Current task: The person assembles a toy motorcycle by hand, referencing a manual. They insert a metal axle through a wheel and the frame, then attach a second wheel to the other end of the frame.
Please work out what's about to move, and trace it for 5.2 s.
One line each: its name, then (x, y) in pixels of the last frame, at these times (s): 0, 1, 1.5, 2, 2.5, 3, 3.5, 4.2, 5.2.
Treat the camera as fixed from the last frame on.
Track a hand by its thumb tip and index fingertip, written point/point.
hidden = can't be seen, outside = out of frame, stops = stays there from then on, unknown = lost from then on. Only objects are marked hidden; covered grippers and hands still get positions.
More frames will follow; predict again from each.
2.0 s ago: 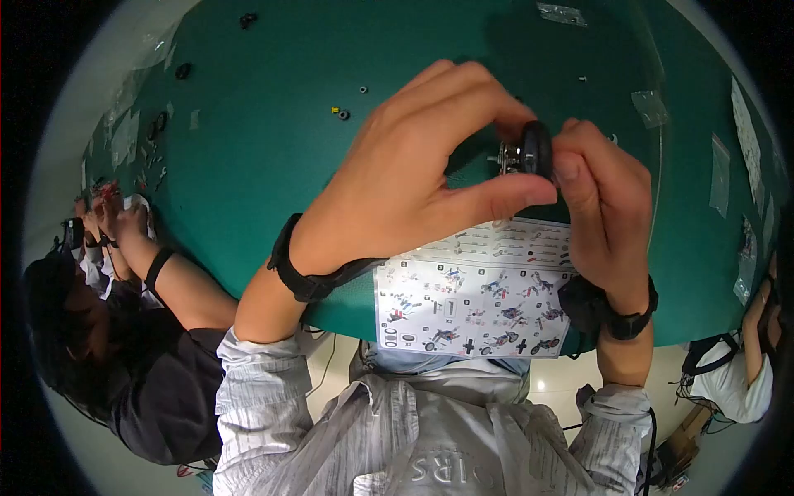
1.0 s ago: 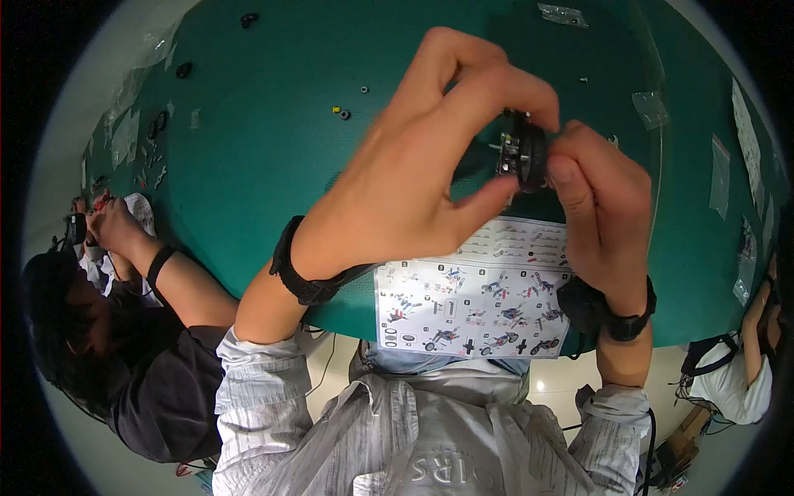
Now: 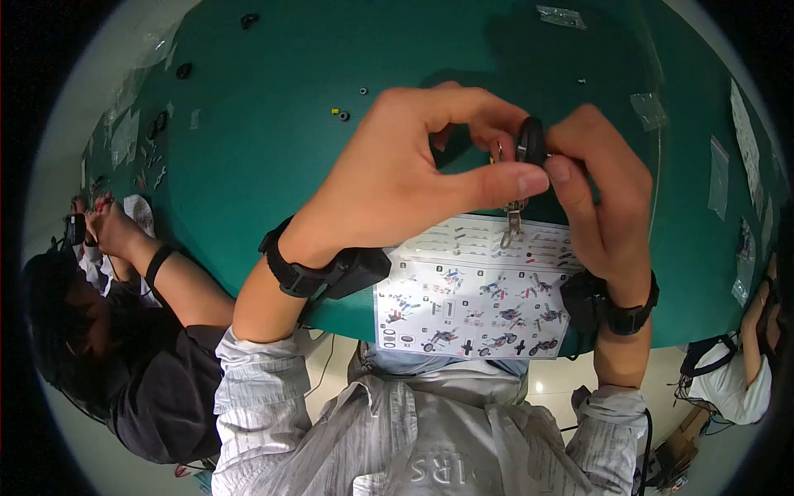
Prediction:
toy motorcycle assembly: (521, 155) (517, 143) (517, 152) (518, 143) (516, 153) (518, 150) (517, 154) (517, 149) (509, 141)
left hand: (519, 197)/(521, 130) (505, 191)/(521, 103) (500, 188)/(527, 97) (512, 176)/(521, 94) (511, 186)/(530, 107) (510, 201)/(529, 119) (528, 193)/(541, 90) (501, 180)/(522, 100) (516, 178)/(524, 98)
right hand: (544, 158)/(548, 149) (545, 156)/(546, 159) (543, 152)/(546, 155) (545, 154)/(547, 157) (545, 152)/(547, 155) (545, 152)/(547, 156) (546, 151)/(547, 155) (546, 151)/(544, 152) (544, 134)/(543, 146)

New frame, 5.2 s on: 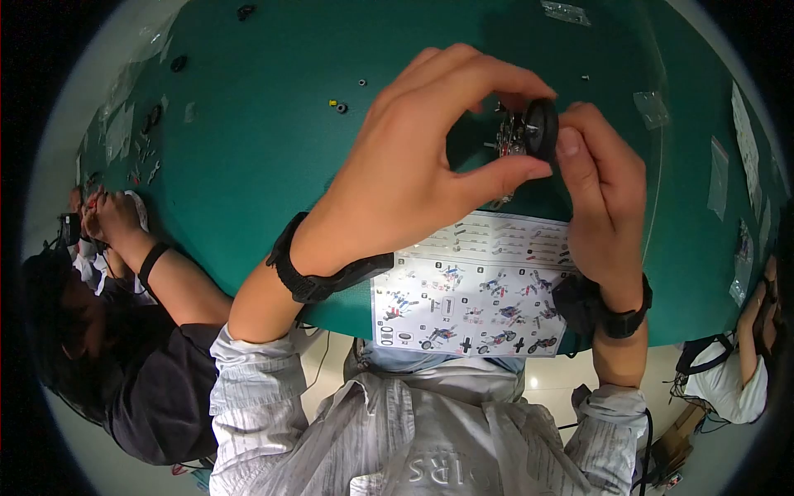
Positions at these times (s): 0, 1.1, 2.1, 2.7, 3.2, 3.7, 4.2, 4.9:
toy motorcycle assembly: (521, 136) (515, 125) (510, 118) (523, 139) (521, 139) (508, 140) (514, 155) (507, 170)
silver hex key: hidden hidden hidden (543, 138) (549, 122) (568, 120) (552, 132) (538, 143)
left hand: (527, 174)/(537, 93) (528, 167)/(519, 93) (506, 115)/(519, 69) (509, 146)/(504, 110) (503, 124)/(505, 108) (493, 100)/(503, 108) (507, 109)/(511, 124) (497, 110)/(508, 139)
right hand: (557, 130)/(554, 143) (544, 129)/(543, 125) (538, 135)/(545, 118) (559, 157)/(569, 145) (555, 149)/(566, 136) (570, 124)/(566, 97) (559, 138)/(561, 120) (554, 145)/(556, 133)

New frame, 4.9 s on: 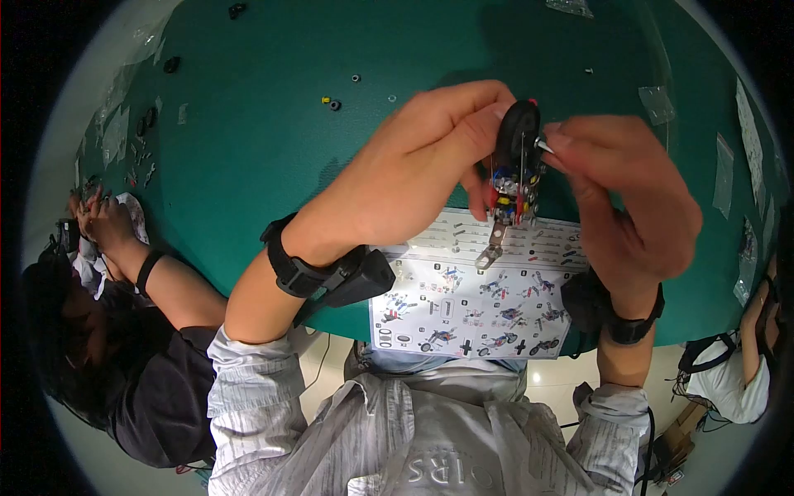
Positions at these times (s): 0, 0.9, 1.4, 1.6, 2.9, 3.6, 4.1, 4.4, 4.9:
toy motorcycle assembly: (514, 176) (539, 152) (530, 129) (531, 137) (526, 130) (528, 141) (528, 141) (529, 145) (518, 138)
silver hex key: (547, 148) (564, 133) (568, 151) (572, 170) (566, 130) (592, 114) (572, 142) (571, 170) (556, 169)
left hand: (504, 113)/(514, 142) (531, 119)/(549, 100) (530, 155)/(541, 78) (529, 157)/(553, 83) (522, 151)/(538, 83) (526, 160)/(552, 95) (523, 164)/(545, 95) (524, 164)/(552, 99) (513, 156)/(550, 96)
right hand: (564, 149)/(567, 138) (571, 140)/(573, 122) (571, 122)/(563, 94) (576, 133)/(567, 99) (559, 147)/(557, 136) (606, 171)/(563, 111) (594, 140)/(569, 155) (565, 149)/(550, 176) (560, 142)/(546, 175)

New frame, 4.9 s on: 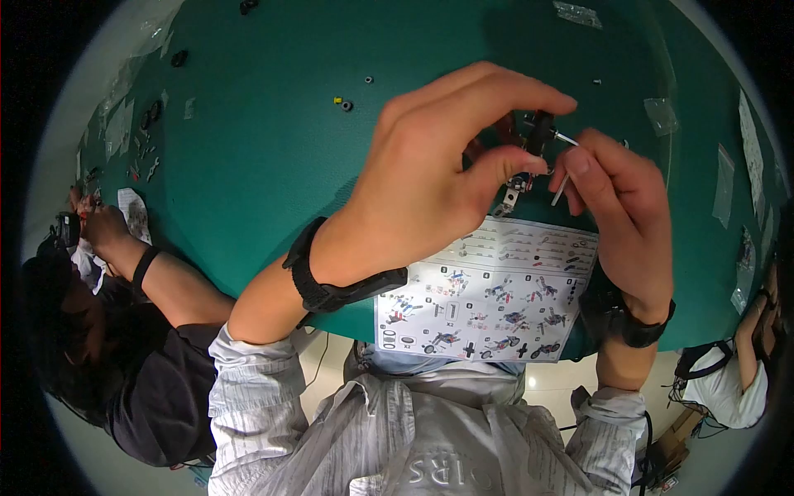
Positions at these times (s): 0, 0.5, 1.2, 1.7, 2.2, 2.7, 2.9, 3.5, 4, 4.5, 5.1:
toy motorcycle assembly: (531, 146) (530, 141) (525, 136) (527, 136) (529, 136) (545, 138) (553, 140) (544, 131) (536, 129) (549, 152) (549, 149)
silver hex key: (566, 177) (536, 200) (466, 248) (518, 276) (591, 128) (572, 132) (579, 140) (584, 174) (577, 168) (621, 125) (595, 125)
left hand: (525, 163)/(564, 106) (514, 154)/(555, 99) (513, 143)/(538, 85) (519, 145)/(537, 84) (522, 147)/(538, 83) (545, 165)/(554, 87) (555, 167)/(562, 88) (550, 174)/(566, 90) (541, 157)/(550, 78) (546, 179)/(584, 115) (542, 174)/(571, 90)
right hand: (572, 151)/(556, 183) (596, 174)/(544, 174) (508, 256)/(496, 242) (521, 280)/(523, 261) (588, 139)/(588, 111) (585, 135)/(595, 123) (588, 144)/(602, 129) (584, 144)/(592, 118) (592, 148)/(589, 112) (594, 146)/(589, 157) (596, 142)/(597, 121)

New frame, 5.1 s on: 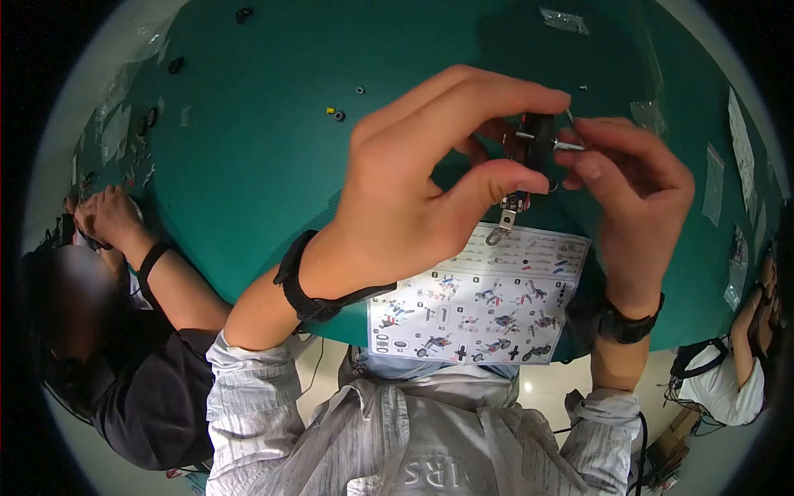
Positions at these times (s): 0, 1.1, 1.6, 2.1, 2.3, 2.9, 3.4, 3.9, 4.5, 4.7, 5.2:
toy motorcycle assembly: (530, 159) (533, 170) (520, 150) (520, 133) (545, 145) (542, 152) (542, 162) (537, 166) (536, 165) (542, 157) (544, 158)
silver hex key: (576, 134) (602, 125) (548, 142) (542, 104) stops
left hand: (524, 182)/(551, 101) (522, 177)/(566, 127) (518, 163)/(543, 93) (512, 156)/(495, 83) (514, 145)/(511, 89) (513, 146)/(523, 95) (518, 159)/(525, 107) (517, 158)/(525, 117) (417, 80)/(429, 49) (312, 120)/(314, 93) (326, 111)/(328, 96)
right hand: (577, 150)/(579, 129) (572, 157)/(568, 153) (557, 148)/(573, 167) (522, 168)/(534, 127) (527, 158)/(547, 118) (533, 161)/(546, 118) (539, 168)/(549, 132) (540, 173)/(549, 137) (542, 159)/(556, 128) (551, 150)/(564, 119) (555, 152)/(566, 122)

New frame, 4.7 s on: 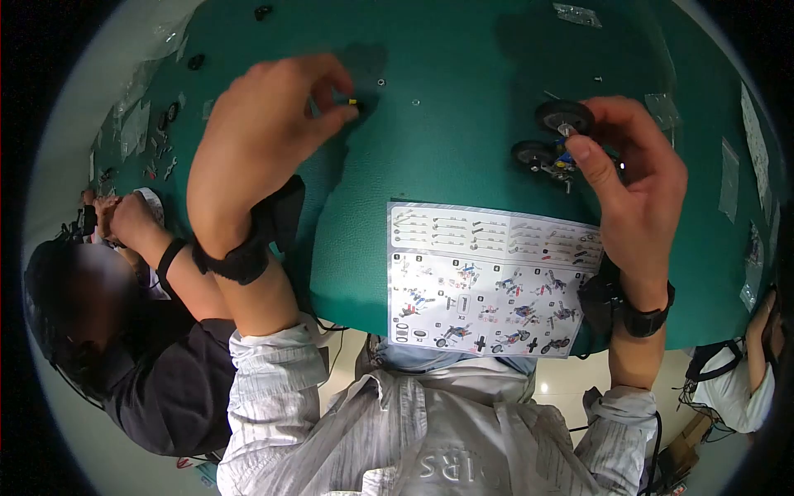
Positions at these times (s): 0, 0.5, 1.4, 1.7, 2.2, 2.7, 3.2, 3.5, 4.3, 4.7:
toy motorcycle assembly: (561, 149) (563, 149) (555, 165) (555, 170) (548, 173) (555, 169) (559, 155) (555, 154) (548, 157) (544, 165)
left hand: (337, 113)/(339, 88) (351, 104)/(353, 91) (524, 146)/(554, 138) (524, 144)/(557, 129) (500, 152)/(546, 138) (503, 119)/(520, 92) (510, 148)/(518, 101) (507, 160)/(533, 123) (481, 141)/(513, 118) (481, 149)/(512, 127)
right hand: (569, 141)/(581, 112) (573, 143)/(582, 115) (554, 143)/(562, 122) (556, 146)/(558, 125) (550, 153)/(546, 132) (559, 151)/(558, 129) (557, 158)/(568, 130) (547, 167)/(563, 142) (535, 174)/(549, 121) (534, 188)/(544, 134)

